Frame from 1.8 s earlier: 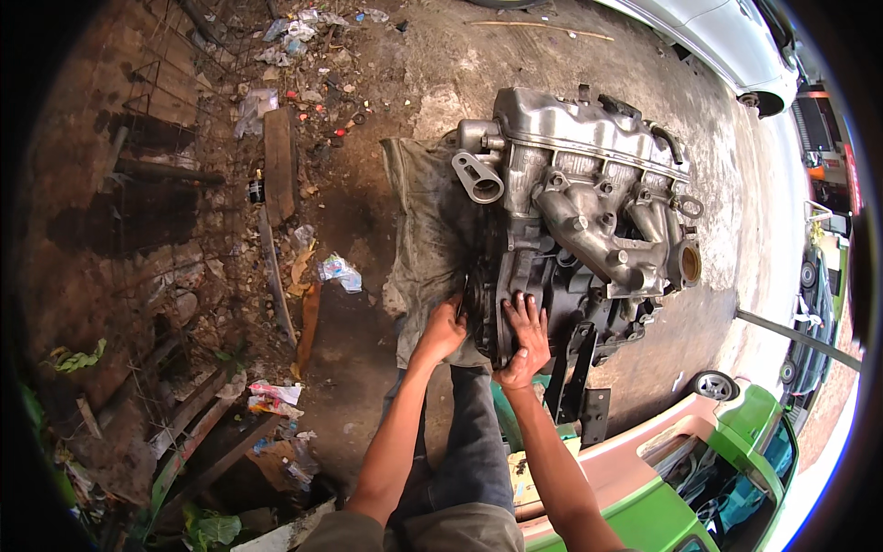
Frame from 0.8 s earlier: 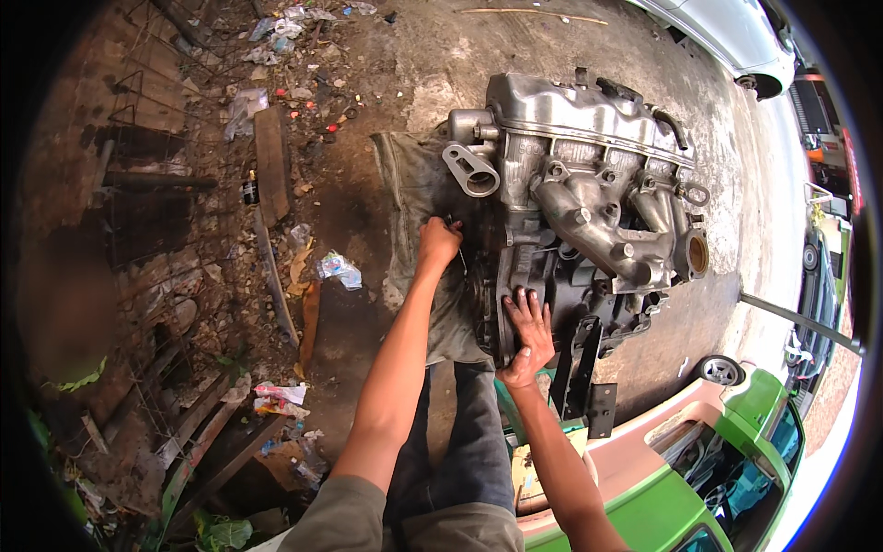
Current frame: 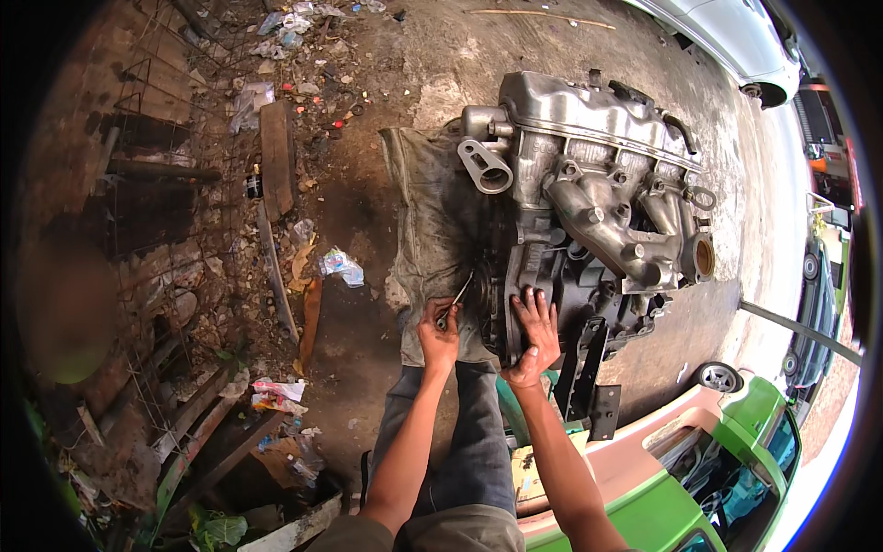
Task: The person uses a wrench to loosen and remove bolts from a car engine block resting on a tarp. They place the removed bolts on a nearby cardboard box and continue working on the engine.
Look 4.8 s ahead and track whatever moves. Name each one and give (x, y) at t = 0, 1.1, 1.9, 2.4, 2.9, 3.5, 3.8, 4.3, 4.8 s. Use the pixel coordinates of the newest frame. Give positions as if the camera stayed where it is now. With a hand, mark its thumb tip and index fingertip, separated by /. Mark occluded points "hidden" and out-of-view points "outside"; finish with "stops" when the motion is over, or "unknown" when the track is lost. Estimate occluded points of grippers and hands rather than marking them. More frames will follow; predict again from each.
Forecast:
silver metal wrench: (457, 298) (464, 293) (464, 248) (445, 281) (457, 298) (464, 295) (466, 296) (466, 290) (458, 241)
left hand: (449, 306)/(452, 303) (459, 327)/(468, 300) (462, 219)/(449, 227) (441, 269)/(440, 272) (456, 309)/(456, 291) (458, 324)/(462, 297) (457, 328)/(464, 301) (462, 302)/(465, 291) (457, 216)/(445, 226)

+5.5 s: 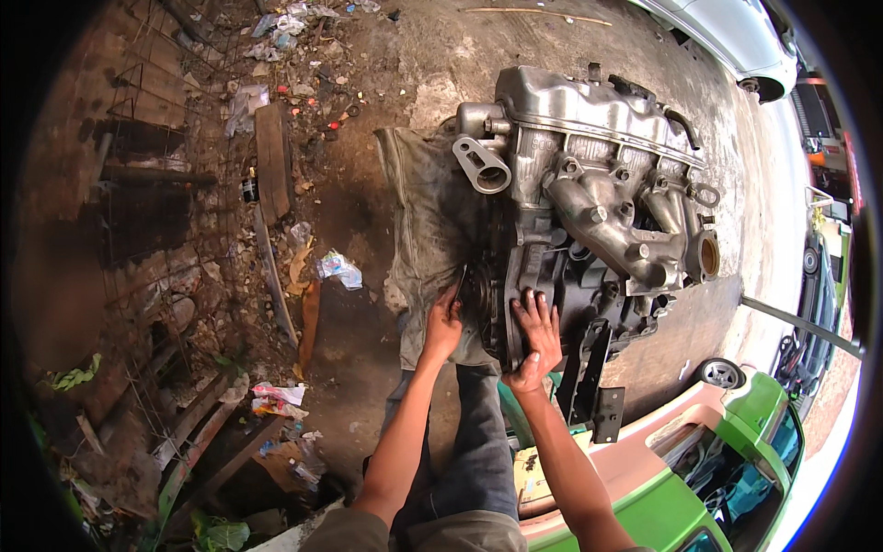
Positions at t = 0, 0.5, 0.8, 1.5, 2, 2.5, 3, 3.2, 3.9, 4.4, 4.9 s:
silver metal wrench: (458, 290) (464, 287) (465, 288) (452, 245) (440, 265) (459, 289) (460, 289) (460, 289) (463, 286) (461, 240) (420, 242)
left hand: (448, 309)/(460, 280) (453, 318)/(465, 289) (460, 312)/(468, 286) (467, 236)/(443, 211) (423, 278)/(427, 274) (451, 311)/(455, 286) (450, 317)/(458, 291) (451, 320)/(461, 290) (456, 321)/(464, 286) (467, 242)/(459, 245) (429, 226)/(430, 234)

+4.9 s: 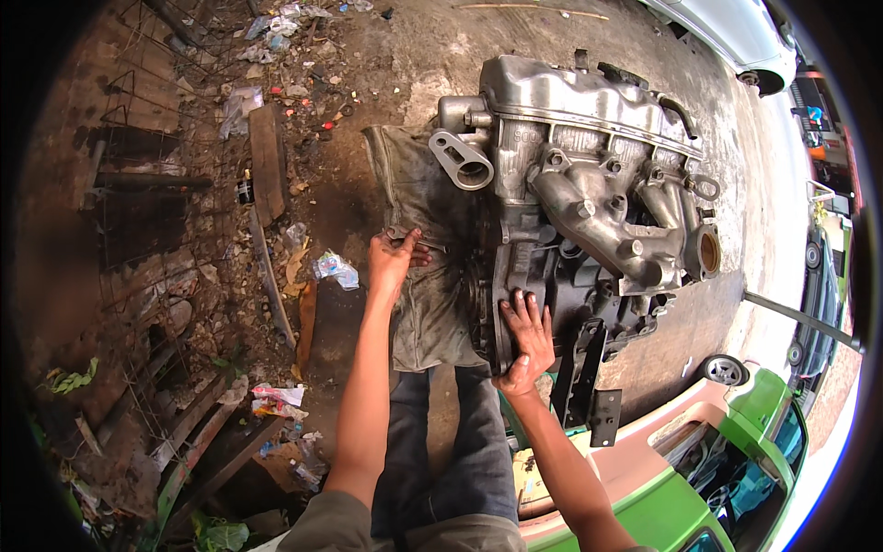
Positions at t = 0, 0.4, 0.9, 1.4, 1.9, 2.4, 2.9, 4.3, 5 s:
silver metal wrench: (411, 246) (452, 282) (451, 293) (457, 291) (454, 275) (441, 242) (429, 293) (465, 276) (452, 223)
left hand: (419, 229)/(421, 237) (445, 294)/(447, 279) (451, 297)/(452, 284) (454, 306)/(459, 288) (457, 274)/(457, 267) (440, 229)/(433, 239) (433, 294)/(432, 296) (461, 294)/(464, 276) (454, 224)/(452, 229)
right hand: (522, 349)/(505, 303) (523, 349)/(506, 303) (523, 349)/(506, 304) (523, 348)/(505, 303) (522, 345)/(506, 300) (513, 338)/(500, 297) (524, 315)/(515, 290) (503, 282)/(491, 268) (503, 284)/(492, 269)

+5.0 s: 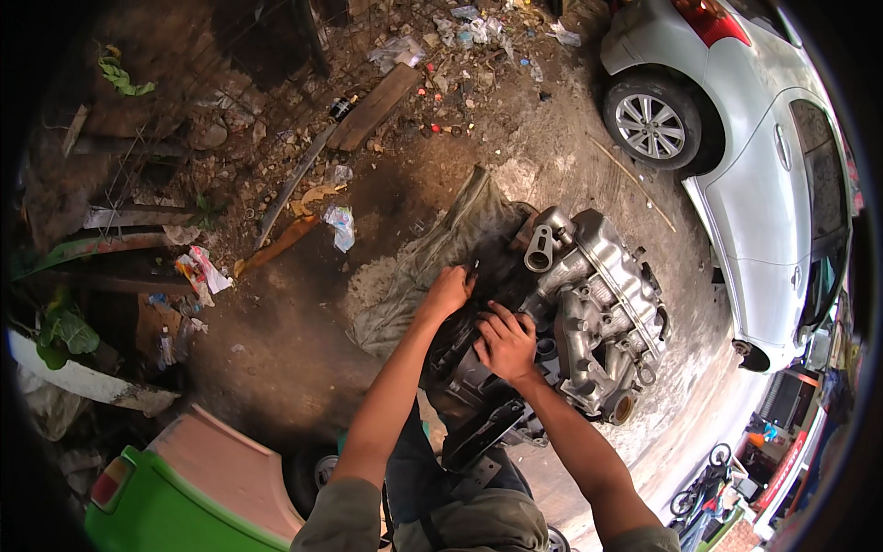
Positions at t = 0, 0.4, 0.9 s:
silver metal wrench: (472, 273) (420, 256) (433, 313)
left hand: (474, 275)/(468, 277) (432, 249)/(432, 260) (429, 315)/(430, 312)

